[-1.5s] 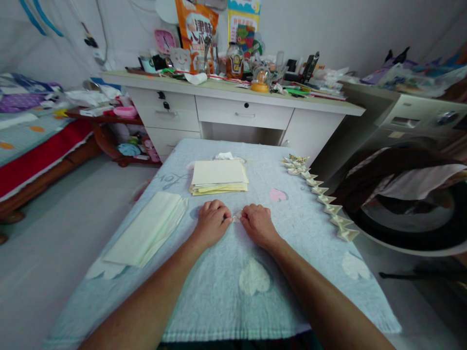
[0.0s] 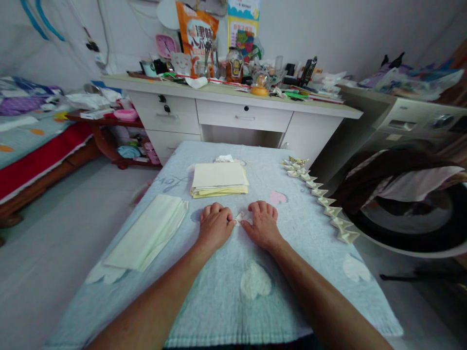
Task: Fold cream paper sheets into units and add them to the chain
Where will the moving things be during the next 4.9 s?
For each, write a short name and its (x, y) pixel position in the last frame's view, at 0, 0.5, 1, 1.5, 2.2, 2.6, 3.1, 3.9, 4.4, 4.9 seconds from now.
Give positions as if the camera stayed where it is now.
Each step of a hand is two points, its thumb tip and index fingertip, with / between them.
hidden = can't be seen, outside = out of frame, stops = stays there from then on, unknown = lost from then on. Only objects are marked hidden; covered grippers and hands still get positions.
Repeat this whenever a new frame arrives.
left hand: (234, 221)/(230, 221) (233, 221)/(230, 221) (232, 221)/(231, 220) (238, 225)/(236, 218) (244, 223)/(240, 222) (239, 218)/(234, 222) (239, 216)/(235, 217) (244, 226)/(241, 216) (245, 224)/(240, 213) (239, 220)/(236, 208)
right hand: (243, 221)/(249, 210) (250, 222)/(253, 207) (258, 220)/(259, 212) (248, 224)/(251, 222) (244, 225)/(246, 229) (247, 221)/(250, 228) (244, 225)/(246, 226) (245, 222)/(251, 225) (248, 220)/(251, 217) (252, 224)/(243, 220)

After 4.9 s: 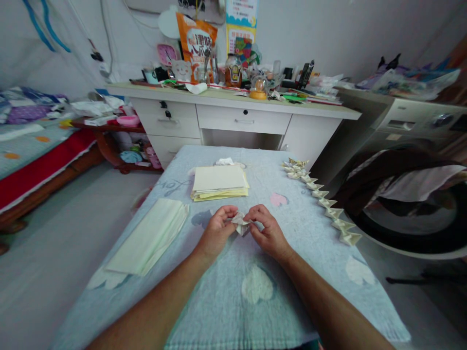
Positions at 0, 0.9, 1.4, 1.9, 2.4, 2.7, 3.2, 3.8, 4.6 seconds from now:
left hand: (240, 223)/(236, 210) (245, 228)/(236, 207) (247, 228)/(244, 232) (249, 233)/(242, 238) (249, 233)/(245, 233) (246, 229)/(243, 233) (242, 224)/(240, 222) (239, 232)/(244, 228) (239, 236)/(243, 232)
right hand: (252, 226)/(243, 222) (245, 225)/(248, 228) (247, 226)/(248, 223) (248, 224)/(249, 227) (248, 225)/(251, 230) (247, 226)/(248, 227) (247, 226)/(251, 233) (248, 228)/(252, 230) (248, 239)/(244, 232)

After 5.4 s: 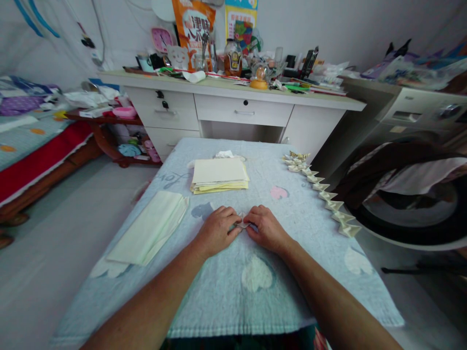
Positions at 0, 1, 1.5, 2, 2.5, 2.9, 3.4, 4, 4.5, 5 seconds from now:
left hand: (241, 228)/(242, 225) (237, 223)/(238, 227) (236, 221)/(236, 225) (235, 221)/(236, 225) (234, 221)/(236, 225) (234, 221)/(235, 224) (235, 219)/(235, 223) (236, 220)/(233, 223) (229, 218)/(229, 223) (243, 218)/(248, 218)
right hand: (249, 228)/(244, 225) (244, 224)/(243, 226) (244, 222)/(243, 224) (250, 222)/(250, 222) (251, 222)/(250, 223) (251, 221)/(250, 224) (250, 218)/(250, 223) stops

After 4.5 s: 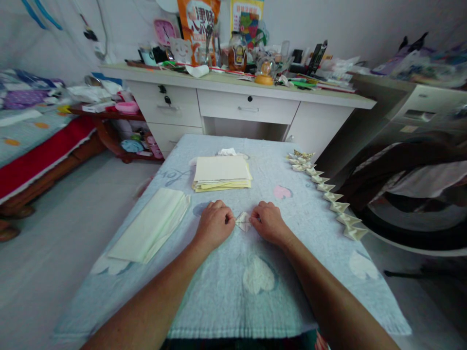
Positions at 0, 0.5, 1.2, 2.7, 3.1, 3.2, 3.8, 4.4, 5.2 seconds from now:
left hand: (231, 217)/(231, 222) (246, 218)/(250, 218) (244, 218)/(248, 218) (244, 217)/(247, 218) (238, 219)/(243, 216) (239, 219)/(243, 216) (237, 223)/(237, 223) stops

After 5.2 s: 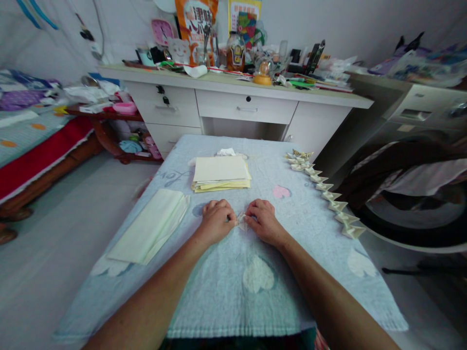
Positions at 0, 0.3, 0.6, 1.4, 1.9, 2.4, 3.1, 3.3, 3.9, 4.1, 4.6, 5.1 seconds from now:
small folded cream paper unit: (242, 221) (241, 220) (242, 221) (244, 222) (243, 222) (244, 221) (245, 217) (246, 216) (249, 214) (249, 215) (248, 218) (246, 223)
left hand: (236, 222)/(235, 224) (236, 221)/(235, 224) (237, 220)/(235, 219) (241, 219)/(246, 215) (241, 219)/(246, 215) (239, 219)/(244, 208) (244, 219)/(248, 212) (243, 215)/(244, 212) (245, 216)/(242, 218) (246, 215)/(242, 218) (243, 218)/(245, 218) (236, 224)/(242, 226)
right hand: (245, 218)/(246, 219) (245, 216)/(248, 217) (245, 216)/(251, 215) (253, 217)/(252, 216) (245, 220)/(252, 216) (256, 217)/(252, 217) (247, 219)/(250, 218) (245, 219)/(249, 215) (247, 218)/(252, 220) (247, 218)/(250, 220) (255, 220)/(252, 217) (254, 224)/(248, 224)

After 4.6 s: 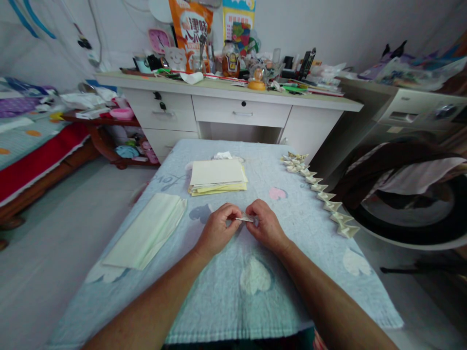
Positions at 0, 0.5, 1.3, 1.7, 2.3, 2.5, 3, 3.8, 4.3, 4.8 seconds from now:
left hand: (239, 220)/(241, 220) (233, 227)/(238, 228) (237, 227)/(235, 229) (236, 226)/(236, 229) (235, 224)/(232, 228) (235, 224)/(232, 228) (230, 218)/(230, 223) (238, 222)/(246, 220) stops
right hand: (251, 222)/(248, 219) (251, 226)/(245, 226) (248, 225)/(248, 225) (248, 224)/(249, 225) (248, 221)/(250, 223) (248, 221)/(250, 223) (248, 221)/(251, 224) (256, 215)/(256, 218) (240, 220)/(249, 212) (248, 221)/(254, 208)

